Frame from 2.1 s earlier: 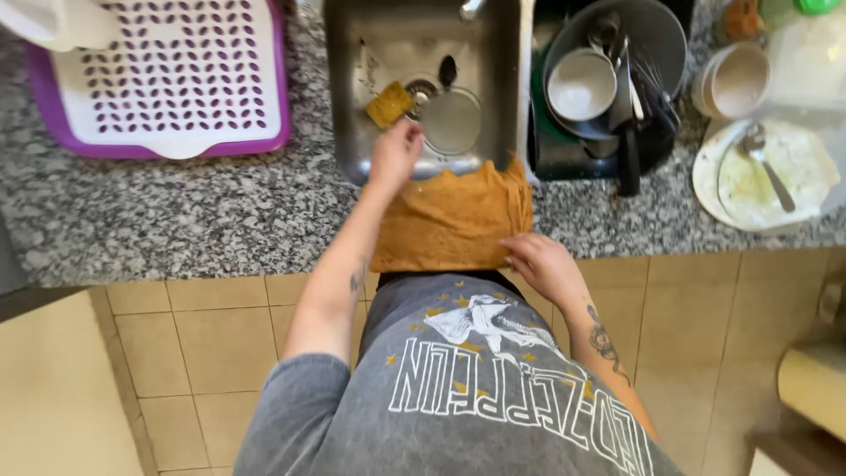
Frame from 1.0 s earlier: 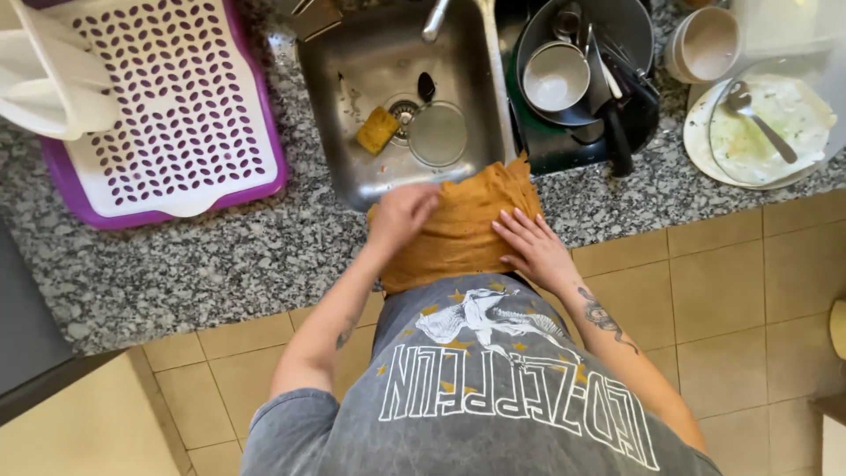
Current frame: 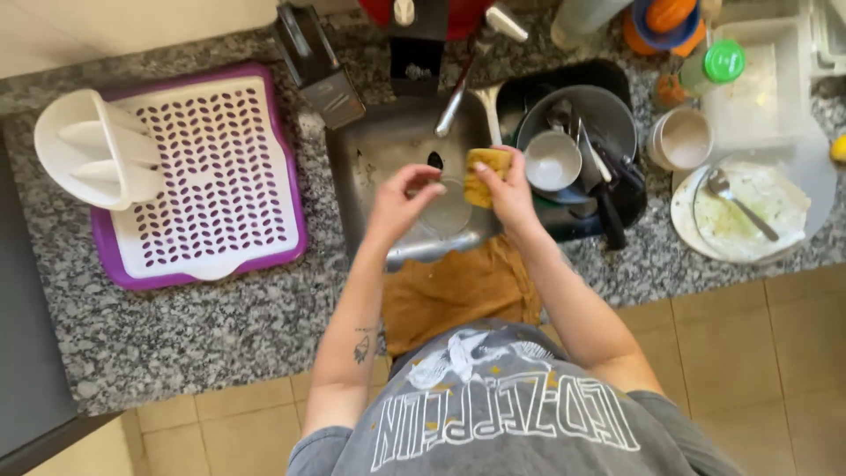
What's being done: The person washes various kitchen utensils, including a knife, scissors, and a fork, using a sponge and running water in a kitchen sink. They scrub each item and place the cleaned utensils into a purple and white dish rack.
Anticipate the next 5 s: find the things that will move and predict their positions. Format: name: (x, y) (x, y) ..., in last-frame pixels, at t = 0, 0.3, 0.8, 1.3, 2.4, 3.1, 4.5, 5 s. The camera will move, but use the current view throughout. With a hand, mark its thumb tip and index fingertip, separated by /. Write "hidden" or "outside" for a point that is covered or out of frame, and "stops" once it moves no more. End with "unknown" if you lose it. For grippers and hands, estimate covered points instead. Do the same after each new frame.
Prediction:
yellow sponge: (484, 176) (455, 60) (409, 52) (508, 121) hidden hidden (423, 133) (435, 186)
round clear glass dish: (446, 209) (446, 209) (446, 209) (446, 209) (446, 209) (446, 209) (442, 209) (428, 195)
left hand: (445, 190)/(441, 172) (392, 26)/outside (399, 23)/outside (444, 38)/(425, 7) (509, 52)/(504, 5) (487, 9)/outside (428, 213)/(417, 205) (422, 215)/(406, 186)
right hand: (482, 165)/(498, 147) (448, 53)/(462, 45) (418, 28)/(428, 34) (516, 108)/(517, 110) (427, 136)/(423, 130) (417, 136)/(412, 128) (420, 130)/(426, 122) (429, 199)/(430, 180)

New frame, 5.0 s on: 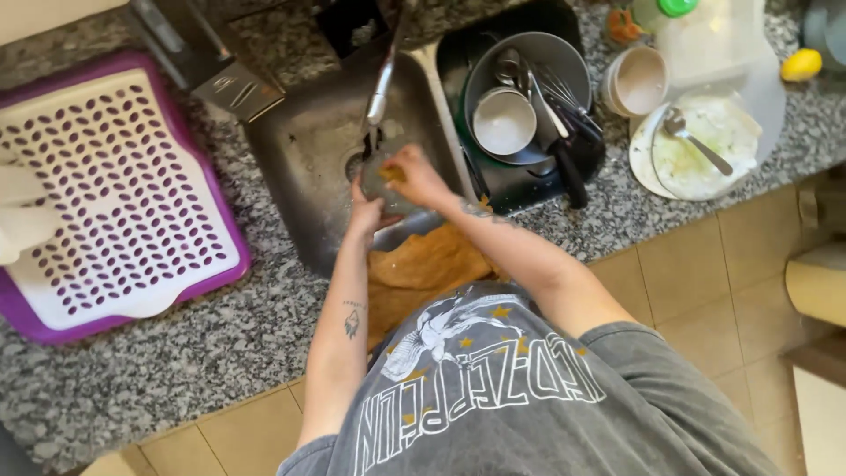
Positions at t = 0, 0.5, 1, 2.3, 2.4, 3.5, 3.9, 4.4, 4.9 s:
yellow sponge: (391, 173) (355, 151) (350, 160) hidden hidden hidden hidden hidden hidden
round clear glass dish: (386, 182) (372, 166) (363, 164) (377, 166) (380, 167) (375, 146) (374, 149) (378, 152) (391, 140)
left hand: (383, 205)/(360, 174) (380, 181)/(345, 151) (344, 167)/(359, 165) (345, 127)/(361, 163) (339, 123)/(361, 161) (326, 118)/(354, 144) (341, 114)/(365, 144) (339, 114)/(349, 150) (395, 118)/(384, 97)
right hand: (388, 186)/(385, 166) (363, 164)/(361, 147) (344, 174)/(349, 157) (370, 124)/(388, 142) (381, 129)/(391, 137) (368, 96)/(387, 121) (354, 112)/(377, 134) (394, 84)/(396, 93) (393, 118)/(389, 115)

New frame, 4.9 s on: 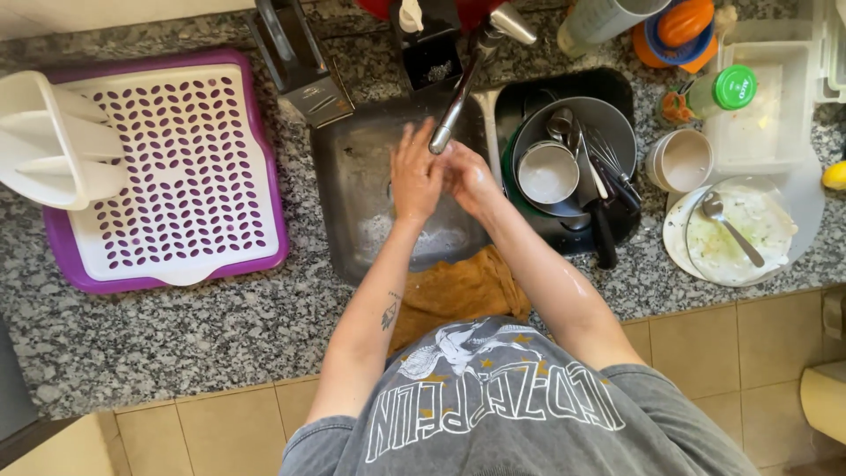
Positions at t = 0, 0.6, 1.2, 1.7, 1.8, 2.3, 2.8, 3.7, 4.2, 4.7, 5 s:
round clear glass dish: (438, 169) (421, 159) (437, 185) (420, 178) (405, 175) (427, 184) (445, 176) (418, 174) (426, 195) (422, 214) (450, 185)
left hand: (448, 151)/(441, 130) (395, 151)/(391, 133) (432, 128)/(429, 160) (420, 201)/(429, 194) (409, 196)/(414, 201) (431, 196)/(429, 184) (461, 157)/(446, 130) (406, 165)/(413, 154) (430, 207)/(439, 205) (400, 238)/(408, 214) (444, 187)/(438, 177)
right hand: (443, 150)/(441, 146) (425, 198)/(406, 192) (455, 155)/(455, 159) (432, 129)/(411, 147) (414, 176)/(412, 160) (452, 134)/(434, 150) (462, 156)/(456, 146) (427, 140)/(422, 130) (449, 177)/(446, 157) (445, 192)/(444, 164) (464, 177)/(462, 176)

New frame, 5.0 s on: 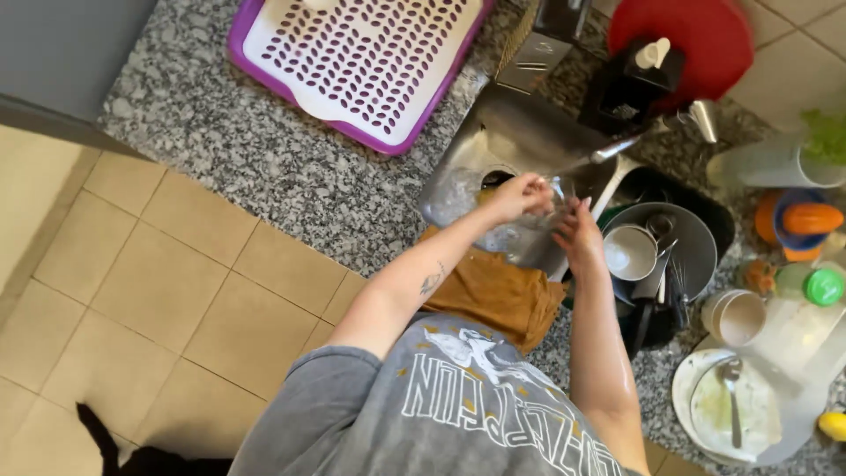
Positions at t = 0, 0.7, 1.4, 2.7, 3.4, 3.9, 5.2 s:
yellow sponge: (486, 196) (486, 196) hidden (496, 198) (517, 215) (556, 183) hidden
round clear glass dish: (556, 201) (536, 175) (538, 184) (461, 202) stops
small black spoon: (496, 178) (496, 178) (496, 178) (496, 178) (513, 159) (537, 174) (548, 174)
left hand: (554, 198)/(553, 188) (559, 116)/(549, 133) (527, 155)/(536, 158) (449, 234)/(460, 224) (514, 163)/(509, 157) (539, 178)/(535, 168) (546, 166)/(537, 168)
right hand: (583, 199)/(572, 201) (580, 175)/(574, 169) (584, 167)/(562, 170) (506, 199)/(507, 193) (530, 208)/(523, 213) (549, 159)/(552, 171) (560, 145)/(553, 166)

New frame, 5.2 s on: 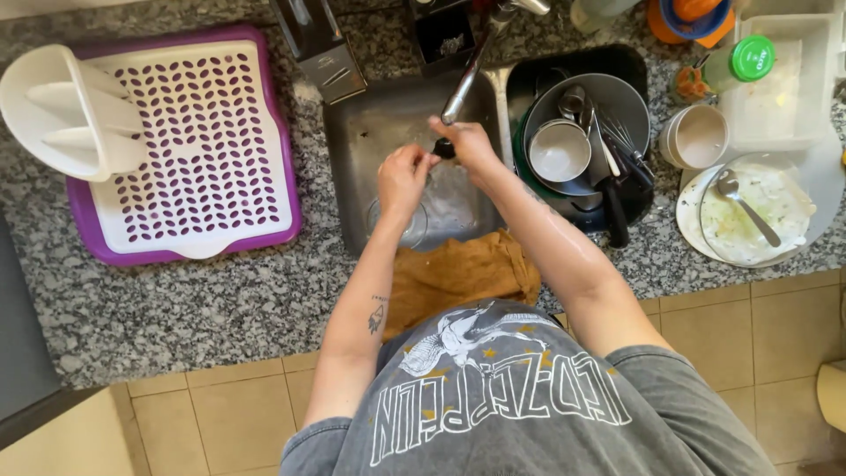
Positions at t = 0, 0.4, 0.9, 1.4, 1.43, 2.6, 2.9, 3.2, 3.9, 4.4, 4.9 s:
small black spoon: (443, 149) (429, 135) (428, 143) (426, 156) (426, 155) (444, 121) (442, 127) (434, 139) (438, 148) (438, 122) (437, 131)
left hand: (430, 155)/(425, 162) (425, 146)/(425, 142) (418, 156)/(420, 146) (422, 164)/(412, 155) (420, 164)/(412, 155) (455, 294)/(450, 281) (453, 297)/(447, 283) stops
right hand: (431, 122)/(441, 141) (443, 131)/(438, 133) (438, 139)/(436, 128) (429, 147)/(436, 141) (431, 144)/(433, 140) (439, 115)/(430, 109) (442, 122)/(431, 108) (430, 118)/(424, 133) (433, 136)/(416, 136) (431, 98)/(423, 110) (435, 124)/(414, 123)

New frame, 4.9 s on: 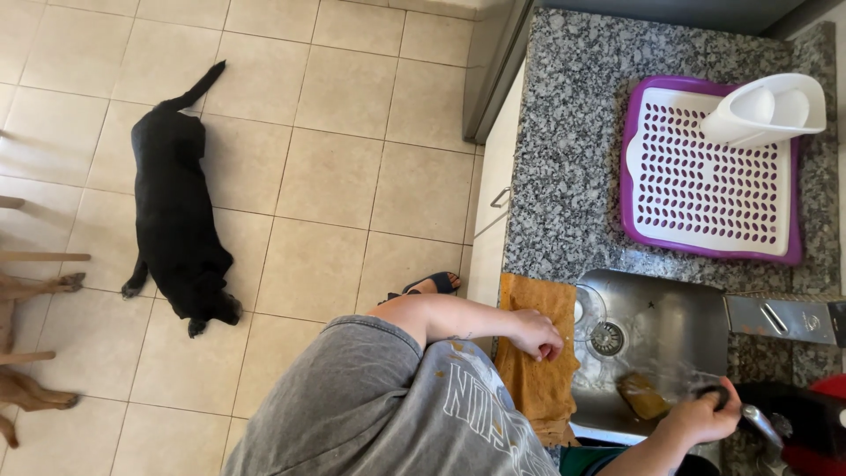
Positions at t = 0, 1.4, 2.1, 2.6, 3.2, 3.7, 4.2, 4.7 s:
small black spoon: (713, 395) (721, 399) (626, 371) (593, 369) (593, 371) (596, 379) (652, 396) (721, 380)
right hand: (713, 394)/(725, 378) (709, 402)/(739, 396) (629, 370)/(619, 385) (590, 378)/(593, 381) (589, 384)/(602, 370) (600, 375)/(601, 379) (645, 395)/(669, 386) (709, 365)/(739, 374)

